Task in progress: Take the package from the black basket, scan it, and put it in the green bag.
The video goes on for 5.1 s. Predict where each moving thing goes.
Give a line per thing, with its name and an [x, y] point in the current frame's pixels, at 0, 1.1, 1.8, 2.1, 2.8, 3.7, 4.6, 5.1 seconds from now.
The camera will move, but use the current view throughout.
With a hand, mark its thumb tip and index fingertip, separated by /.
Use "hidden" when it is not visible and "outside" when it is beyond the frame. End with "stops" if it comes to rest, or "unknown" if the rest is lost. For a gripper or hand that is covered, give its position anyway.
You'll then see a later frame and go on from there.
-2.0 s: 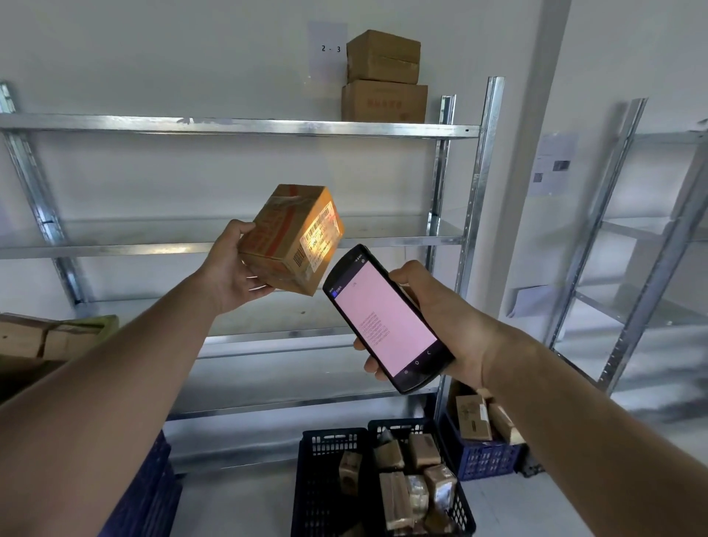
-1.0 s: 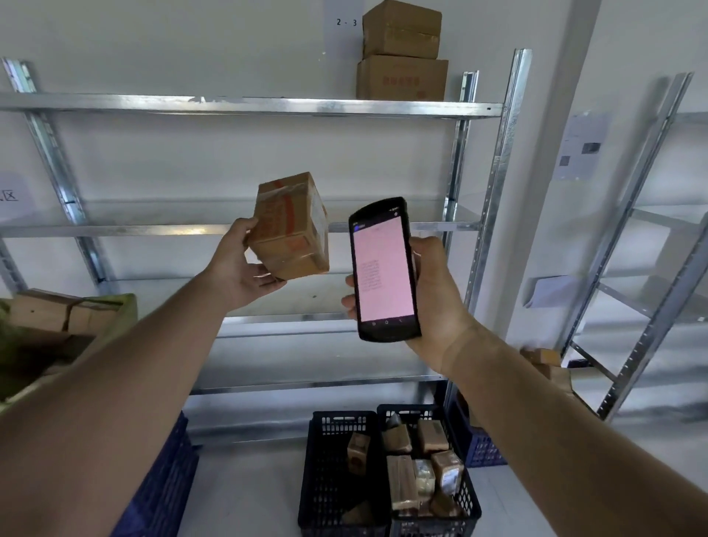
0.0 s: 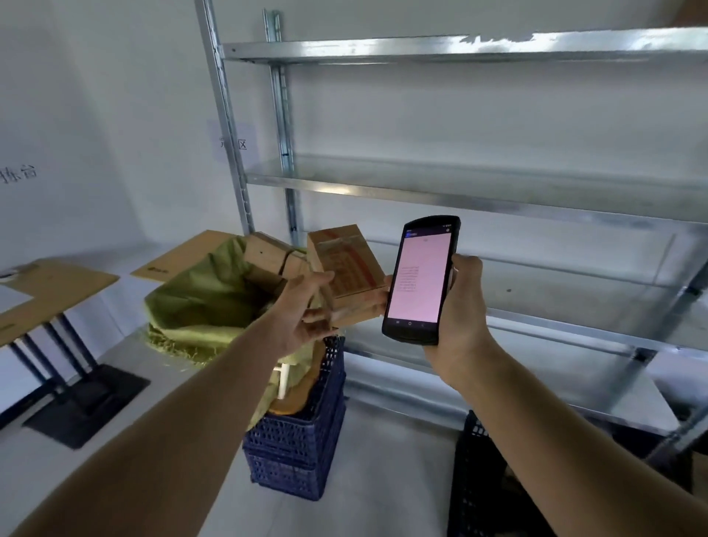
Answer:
black handheld scanner: [420, 280] [335, 242] [345, 268] [347, 266] [339, 261] [365, 344] [650, 520] [628, 479]
cardboard box with red tape: [347, 275] [291, 281] [316, 305] [316, 304] [312, 306] [312, 306] hidden hidden
left hand: [337, 279]/[325, 283] [281, 274]/[283, 279] [308, 301]/[306, 301] [310, 298]/[305, 299] [295, 262]/[294, 271] [323, 299]/[330, 306] [561, 438]/[552, 438] [568, 429]/[556, 434]
right hand: [447, 260]/[405, 267] [345, 233]/[329, 237] [353, 259]/[342, 264] [356, 257]/[345, 261] [350, 251]/[336, 256] [383, 335]/[362, 335] [688, 524]/[637, 509] [651, 476]/[621, 471]

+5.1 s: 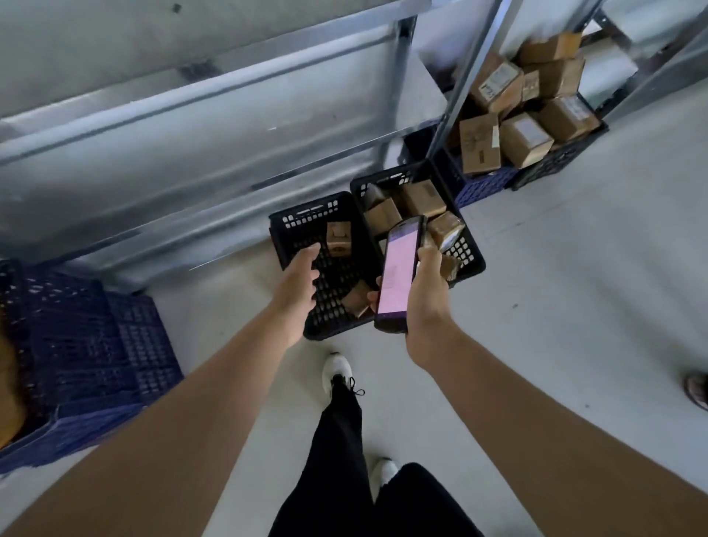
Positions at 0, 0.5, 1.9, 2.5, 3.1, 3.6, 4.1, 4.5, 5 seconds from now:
black handheld scanner: [398, 273] [388, 247] [381, 255] [382, 217] [560, 191] hidden hidden hidden hidden
small box with clear tape and handwritten label: [357, 299] [357, 299] [346, 285] [334, 235] [351, 234] hidden hidden hidden hidden
left hand: [321, 247]/[318, 250] [344, 251]/[341, 258] [352, 285]/[333, 275] [334, 248]/[310, 225] [364, 268]/[280, 210] unknown
right hand: [420, 257]/[391, 263] [394, 232]/[382, 246] [384, 245]/[381, 260] [393, 206]/[373, 223] [647, 135]/[517, 208] unknown

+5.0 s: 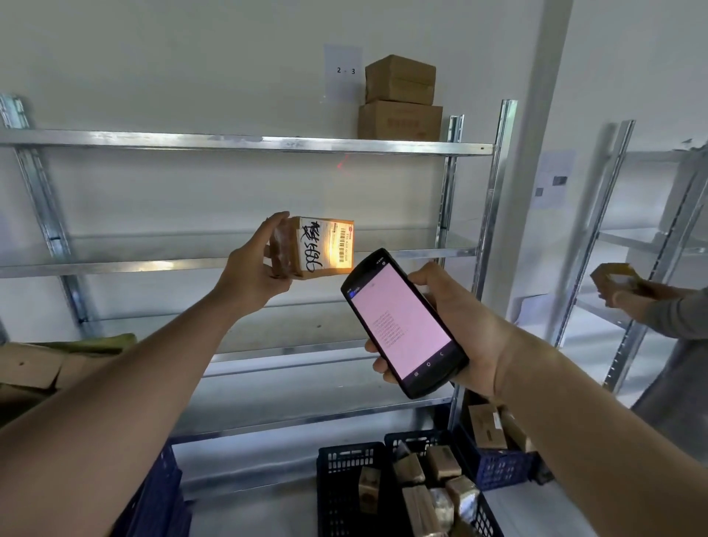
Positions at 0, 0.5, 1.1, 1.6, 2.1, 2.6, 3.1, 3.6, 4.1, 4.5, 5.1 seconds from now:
black handheld scanner: [403, 323] [410, 334] [415, 338] [427, 339] [438, 344] [447, 343] [448, 336] [442, 342] [436, 340] [346, 305] [32, 342]
small box with clear tape and handwritten label: [312, 247] [308, 248] [309, 250] [308, 250] [311, 250] [311, 250] [308, 249] [308, 251] [301, 253] [237, 292] outside
left hand: [291, 284]/[287, 215] [284, 283]/[281, 217] [287, 286]/[285, 219] [286, 284]/[285, 220] [286, 282]/[287, 219] [286, 282]/[286, 219] [282, 282]/[283, 219] [284, 283]/[282, 223] [286, 291]/[276, 232] [242, 297]/[223, 304] outside
right hand: [404, 277]/[369, 315] [414, 285]/[377, 324] [418, 290]/[378, 332] [428, 292]/[388, 332] [439, 299]/[397, 339] [447, 296]/[407, 339] [446, 290]/[410, 336] [439, 297]/[404, 341] [438, 294]/[397, 333] [369, 278]/[323, 289] [63, 317]/[7, 332]

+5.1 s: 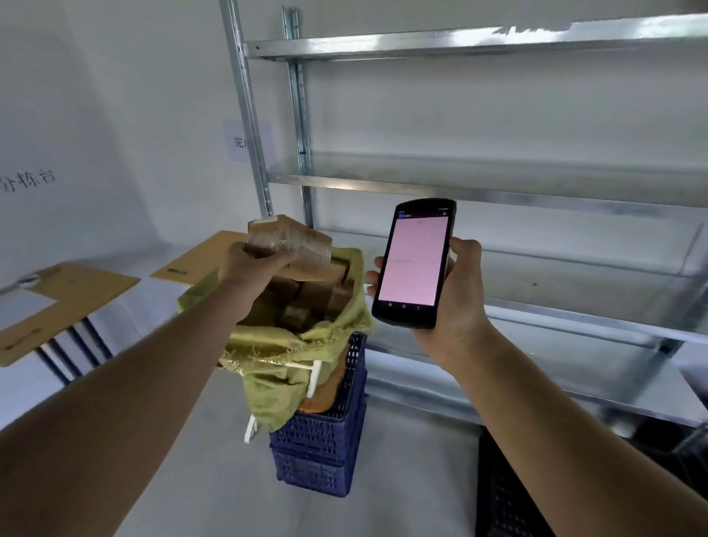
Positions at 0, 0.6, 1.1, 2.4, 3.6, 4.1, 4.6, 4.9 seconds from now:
black handheld scanner: [414, 262] [375, 231] [381, 244] [392, 257] [681, 455] [670, 422] [631, 441] [606, 459]
small box with clear tape and handwritten label: [290, 247] [317, 258] [343, 268] [348, 281] stops
left hand: [300, 250]/[275, 254] [315, 242]/[299, 240] [345, 251]/[339, 255] [350, 235]/[355, 245] [594, 388]/[596, 390] [601, 381]/[612, 389] [585, 417]/[589, 423] [571, 454]/[559, 441]
right hand: [443, 241]/[394, 247] [389, 220]/[366, 222] [393, 235]/[375, 240] [406, 249]/[389, 252] outside/[671, 445] [697, 408]/[657, 420] [647, 434]/[625, 443] [619, 457]/[607, 467]

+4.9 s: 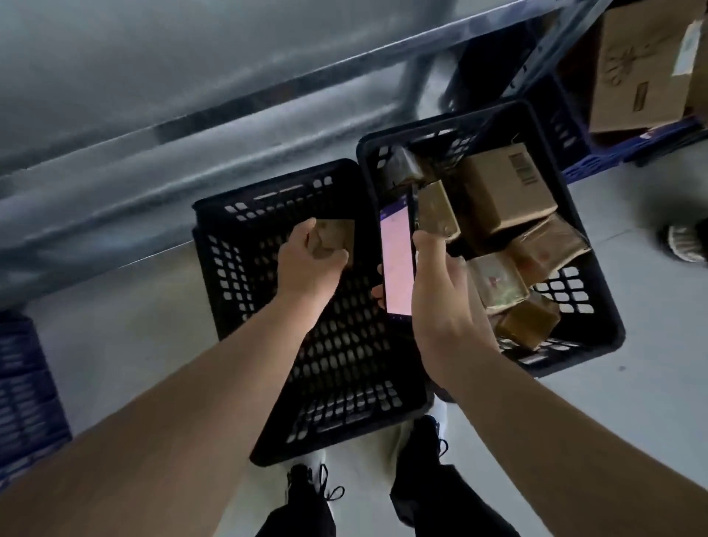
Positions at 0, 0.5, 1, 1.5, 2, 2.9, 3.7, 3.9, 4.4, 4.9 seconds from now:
black handheld scanner: [398, 260] [395, 242] [394, 259] hidden hidden hidden hidden hidden hidden hidden
long cardboard box with dark logo: [334, 239] [329, 234] [294, 242] outside hidden hidden hidden hidden hidden hidden
left hand: [341, 252]/[317, 227] [360, 248]/[303, 214] [300, 295]/[247, 239] outside unknown
right hand: [426, 244]/[406, 273] [412, 226]/[392, 246] [423, 233]/[399, 259] unknown

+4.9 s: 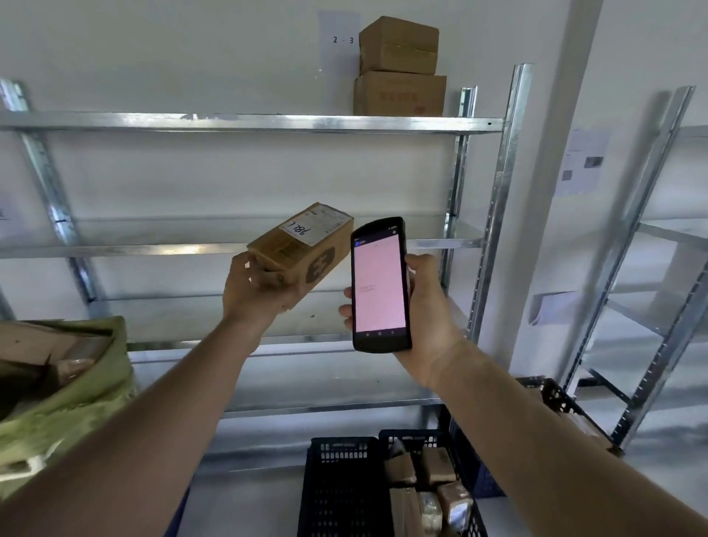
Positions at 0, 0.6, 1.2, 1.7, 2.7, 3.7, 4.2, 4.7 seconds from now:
black handheld scanner: [381, 285] [126, 330] [36, 311] [89, 295] [123, 302] [95, 305] [56, 362] [182, 421]
long cardboard box with dark logo: [302, 248] [43, 326] outside [30, 311] [78, 311] [77, 322] stops
left hand: [313, 284]/[271, 251] [50, 366]/outside outside [47, 326]/outside [101, 314]/[56, 309] [25, 288]/[34, 281] outside/[14, 323] [132, 384]/[165, 363]
right hand: [403, 256]/[359, 267] [145, 301]/[104, 319] [51, 292]/[23, 307] [99, 279]/[82, 293] [131, 290]/[118, 298] [105, 292]/[92, 301] [71, 347]/[58, 354] [199, 411]/[181, 417]

